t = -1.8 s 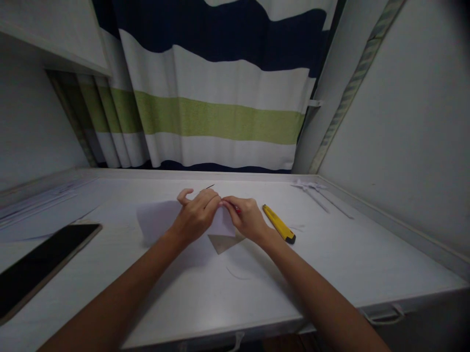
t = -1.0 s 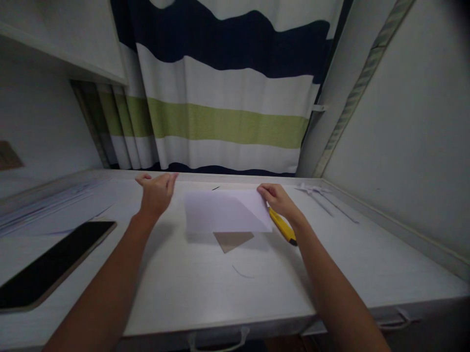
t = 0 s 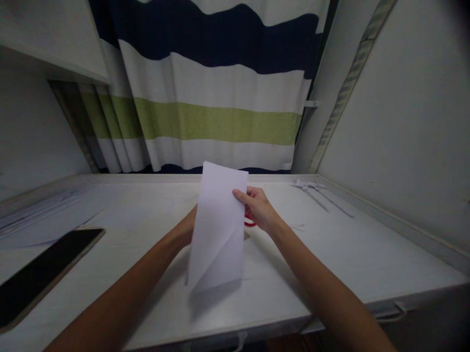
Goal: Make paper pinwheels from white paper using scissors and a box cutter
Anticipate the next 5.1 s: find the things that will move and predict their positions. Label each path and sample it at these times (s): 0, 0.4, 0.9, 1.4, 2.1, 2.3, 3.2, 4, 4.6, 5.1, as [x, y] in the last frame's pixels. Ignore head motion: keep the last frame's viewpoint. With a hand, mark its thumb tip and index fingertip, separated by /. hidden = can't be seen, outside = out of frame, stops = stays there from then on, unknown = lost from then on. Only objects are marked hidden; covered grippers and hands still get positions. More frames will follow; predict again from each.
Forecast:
folded white paper sheet: [219, 225] [221, 230] [224, 235] [224, 238] [217, 266] [222, 261] [201, 193] [219, 209] [227, 205] [230, 214]
left hand: [225, 194]/[230, 198] [206, 187]/[212, 191] [210, 193]/[214, 193] [214, 196]/[218, 197] [219, 207]/[228, 207] [213, 206]/[211, 213] [172, 179]/[173, 180] [194, 187]/[198, 186] [214, 201]/[211, 212] [208, 199]/[214, 195]
right hand: [235, 192]/[230, 196] [230, 198]/[227, 201] [237, 190]/[234, 201] [244, 185]/[244, 197] [218, 214]/[224, 225] [214, 218]/[225, 228] [250, 191]/[244, 199] [245, 190]/[244, 188] [233, 200]/[228, 200] [239, 203]/[232, 198]

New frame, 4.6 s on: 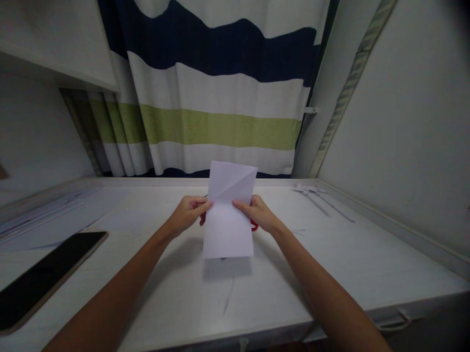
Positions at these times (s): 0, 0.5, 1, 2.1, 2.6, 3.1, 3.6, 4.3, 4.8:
folded white paper sheet: [229, 209] [232, 218] [228, 204] [218, 223] [218, 220] [209, 216] [212, 215] stops
left hand: [216, 205]/[214, 216] [210, 203]/[217, 199] [216, 203]/[211, 190] [216, 211]/[213, 209] [213, 209]/[214, 207] [209, 197]/[210, 196] [211, 196]/[209, 189] [211, 196]/[210, 193] [211, 196]/[211, 194]
right hand: [235, 205]/[230, 204] [241, 207]/[234, 202] [250, 204]/[235, 194] [233, 210]/[233, 208] [233, 210]/[233, 211] [229, 209]/[230, 219] [232, 209]/[241, 221] [232, 207]/[242, 217] [233, 207]/[242, 217]

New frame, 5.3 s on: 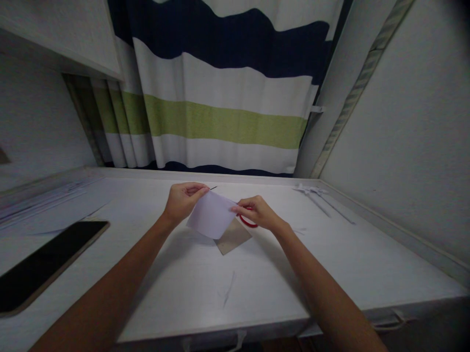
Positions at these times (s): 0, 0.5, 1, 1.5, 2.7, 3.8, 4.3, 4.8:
folded white paper sheet: [211, 214] [211, 212] [211, 212] [210, 210] [204, 205] [227, 217] [220, 223] [242, 192]
left hand: [210, 190]/[209, 189] [208, 187]/[207, 186] [207, 186]/[207, 185] [205, 184]/[204, 183] [195, 182]/[194, 181] [222, 202]/[233, 197] [216, 200]/[211, 205] [177, 173]/[182, 177]
right hand: [233, 211]/[238, 219] [235, 205]/[239, 206] [233, 200]/[231, 200] [231, 203]/[230, 208] [219, 219]/[225, 223] [234, 202]/[230, 207] [238, 198]/[236, 205] [264, 182]/[261, 186]

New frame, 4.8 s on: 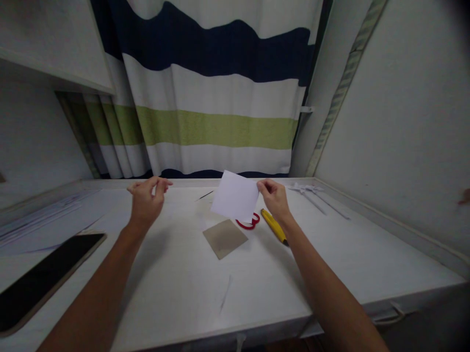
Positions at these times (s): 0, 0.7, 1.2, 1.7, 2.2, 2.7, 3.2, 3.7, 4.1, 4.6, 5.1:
folded white paper sheet: [236, 197] [216, 220] [216, 206] [225, 196] [220, 205] [215, 199] [194, 181] [193, 181] [211, 186] [221, 188] [219, 187]
red-handled scissors: [246, 220] [246, 220] [246, 220] [246, 220] [246, 220] [248, 222] [246, 208] [248, 197] [252, 193] [261, 187] [262, 187]
left hand: [170, 182]/[176, 186] [208, 203]/[211, 202] [206, 202]/[204, 201] [208, 204]/[213, 194] [201, 205]/[208, 201] [212, 216]/[213, 193] [206, 200]/[189, 180] [206, 202]/[187, 179] [207, 200]/[191, 178] [206, 200]/[208, 195] [201, 198]/[201, 193]
right hand: [256, 185]/[254, 190] [235, 202]/[236, 210] [232, 204]/[231, 213] [240, 196]/[235, 204] [236, 201]/[234, 211] [245, 210]/[248, 216] [248, 213]/[248, 212] [239, 198]/[239, 201] [238, 200]/[246, 194] [248, 192]/[253, 186] [248, 191]/[253, 185]

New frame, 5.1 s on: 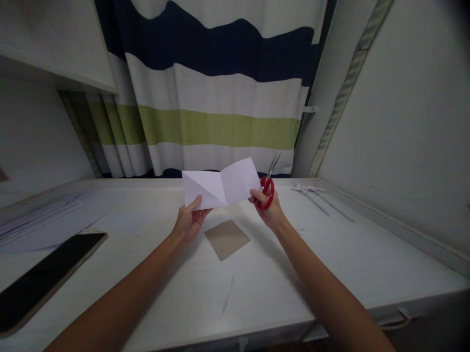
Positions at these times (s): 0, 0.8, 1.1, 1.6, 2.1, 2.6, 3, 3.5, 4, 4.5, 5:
folded white paper sheet: [222, 187] [202, 182] [210, 182] [212, 184] [213, 184] [213, 183] [212, 182] [210, 182] [211, 185] stops
red-handled scissors: [267, 187] [230, 221] [232, 218] [232, 216] [231, 216] [232, 216] [231, 215] [232, 215] [235, 215] [233, 216] [231, 219]
left hand: [203, 198]/[203, 192] [195, 190]/[194, 191] [198, 192]/[198, 192] [201, 192]/[202, 192] [201, 193]/[201, 192] [201, 193]/[202, 192] [201, 192]/[202, 192] [201, 192]/[200, 191] [189, 186]/[192, 184] [191, 189]/[188, 187] [193, 192]/[192, 194]
right hand: [251, 190]/[256, 184] [229, 209]/[222, 230] [233, 202]/[223, 228] [235, 200]/[222, 226] [235, 200]/[219, 226] [235, 200]/[220, 226] [234, 200]/[222, 225] [234, 202]/[223, 225] [230, 210]/[228, 225] [232, 207]/[225, 226] [232, 204]/[222, 229]

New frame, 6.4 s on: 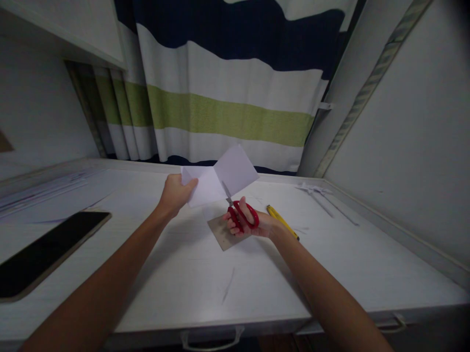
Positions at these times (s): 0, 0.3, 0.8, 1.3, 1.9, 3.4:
left hand: [199, 181]/[197, 183] [198, 179]/[196, 186] [194, 177]/[189, 187] [199, 181]/[190, 192] [199, 184]/[197, 184] [201, 184]/[201, 185]
right hand: [240, 196]/[225, 220] [240, 197]/[225, 221] [239, 204]/[233, 232] [239, 204]/[234, 232] [238, 203]/[231, 229] [240, 200]/[230, 222]

